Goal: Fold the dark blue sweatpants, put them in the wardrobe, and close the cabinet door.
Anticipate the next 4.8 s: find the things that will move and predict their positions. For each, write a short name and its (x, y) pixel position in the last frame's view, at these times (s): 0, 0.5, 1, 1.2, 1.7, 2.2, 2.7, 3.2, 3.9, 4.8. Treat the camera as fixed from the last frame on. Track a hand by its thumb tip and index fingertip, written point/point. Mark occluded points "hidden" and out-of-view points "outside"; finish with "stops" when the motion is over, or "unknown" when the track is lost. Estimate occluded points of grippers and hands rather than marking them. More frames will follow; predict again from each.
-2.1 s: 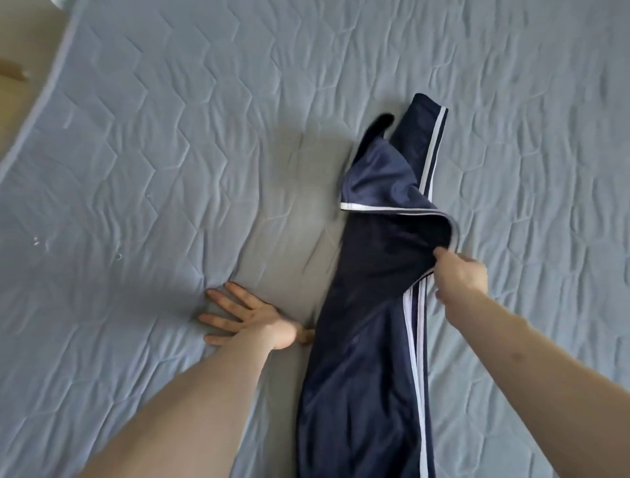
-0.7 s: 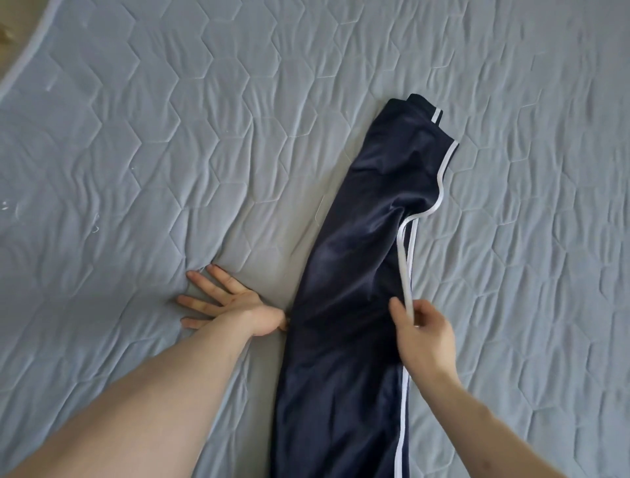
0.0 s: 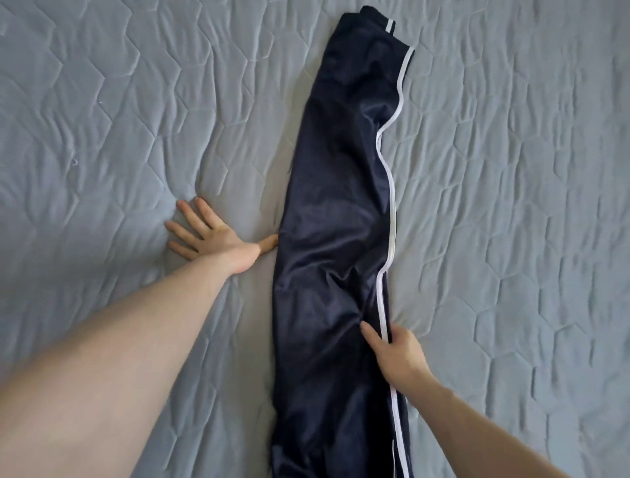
dark blue sweatpants with white stripes: (335, 266) (335, 269) (339, 289) (339, 300) (338, 381) (365, 306) (336, 273) (327, 310) outside (327, 335)
left hand: (289, 237)/(197, 202) (267, 433)/(246, 381) outside outside outside (264, 340)/(289, 357) (271, 388)/(230, 358) (270, 435)/(268, 429) outside (306, 267)/(276, 222)
right hand: (362, 320)/(370, 342) (373, 472)/(377, 470) outside outside outside (461, 386)/(426, 389) (377, 398)/(410, 371) (361, 428)/(357, 421) outside (375, 403)/(392, 397)

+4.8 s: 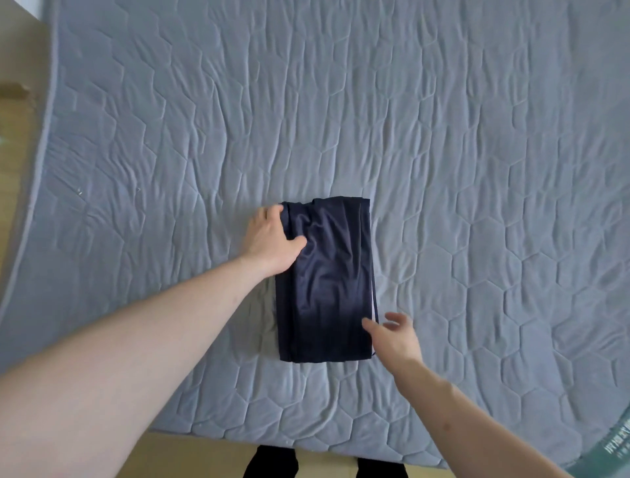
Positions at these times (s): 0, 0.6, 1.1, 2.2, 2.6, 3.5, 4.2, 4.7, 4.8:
dark blue sweatpants with white stripes: (326, 280) (330, 293) (337, 340) hidden hidden hidden hidden hidden hidden
left hand: (303, 235)/(279, 207) (316, 254)/(309, 238) (303, 338)/(280, 308) unknown
right hand: (365, 320)/(381, 319) (369, 338)/(375, 336) (370, 342)/(406, 319) unknown

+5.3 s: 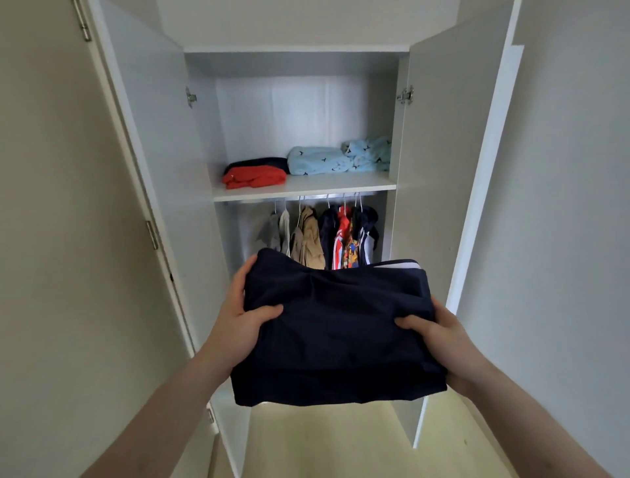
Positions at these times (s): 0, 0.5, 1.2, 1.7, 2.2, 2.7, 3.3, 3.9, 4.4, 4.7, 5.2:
dark blue sweatpants with white stripes: (340, 333) (348, 251) (333, 188) (329, 171) (324, 185) (322, 182) (321, 176) stops
left hand: (280, 306)/(262, 255) (310, 230)/(297, 192) (304, 171)/(294, 145) (303, 155)/(295, 136) (303, 165)/(286, 156) (319, 180)/(314, 175) (317, 175)/(312, 173) (313, 182)/(303, 171) (307, 197)/(301, 184) (287, 226)/(282, 209) (254, 264)/(241, 246)
right hand: (397, 320)/(399, 291) (389, 231)/(392, 214) (358, 174)/(362, 165) (350, 160)/(353, 154) (344, 169)/(356, 158) (333, 175)/(333, 170) (330, 171)/(331, 167) (331, 182)/(338, 171) (325, 192)/(332, 183) (310, 213)/(308, 198) (317, 248)/(310, 230)

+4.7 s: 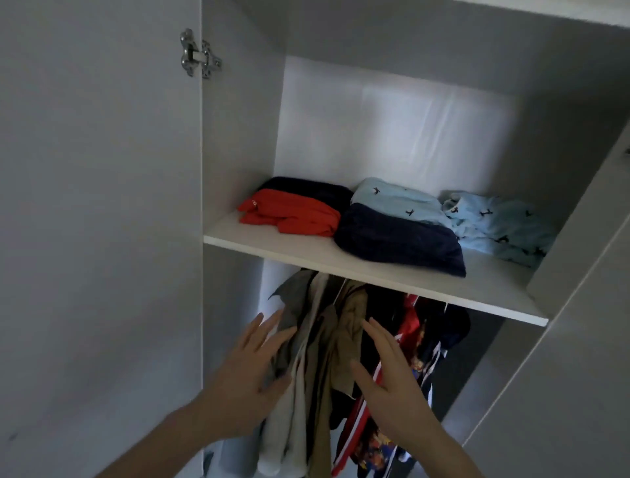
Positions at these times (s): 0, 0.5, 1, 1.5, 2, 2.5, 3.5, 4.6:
white wardrobe door: (100, 237) (100, 237) (68, 286) (76, 269) (199, 261) (256, 243) (279, 225) (276, 201)
white wardrobe door: (566, 389) (566, 389) (566, 389) (566, 389) (566, 389) (566, 389) outside (504, 258)
left hand: (291, 371)/(296, 325) outside/(124, 458) outside (5, 432)/outside (235, 414)/(208, 292) (372, 376)/(360, 288) (372, 333)/(381, 258) (316, 298)/(336, 243)
right hand: (352, 358)/(360, 317) outside outside outside outside outside outside (376, 332)/(411, 281)

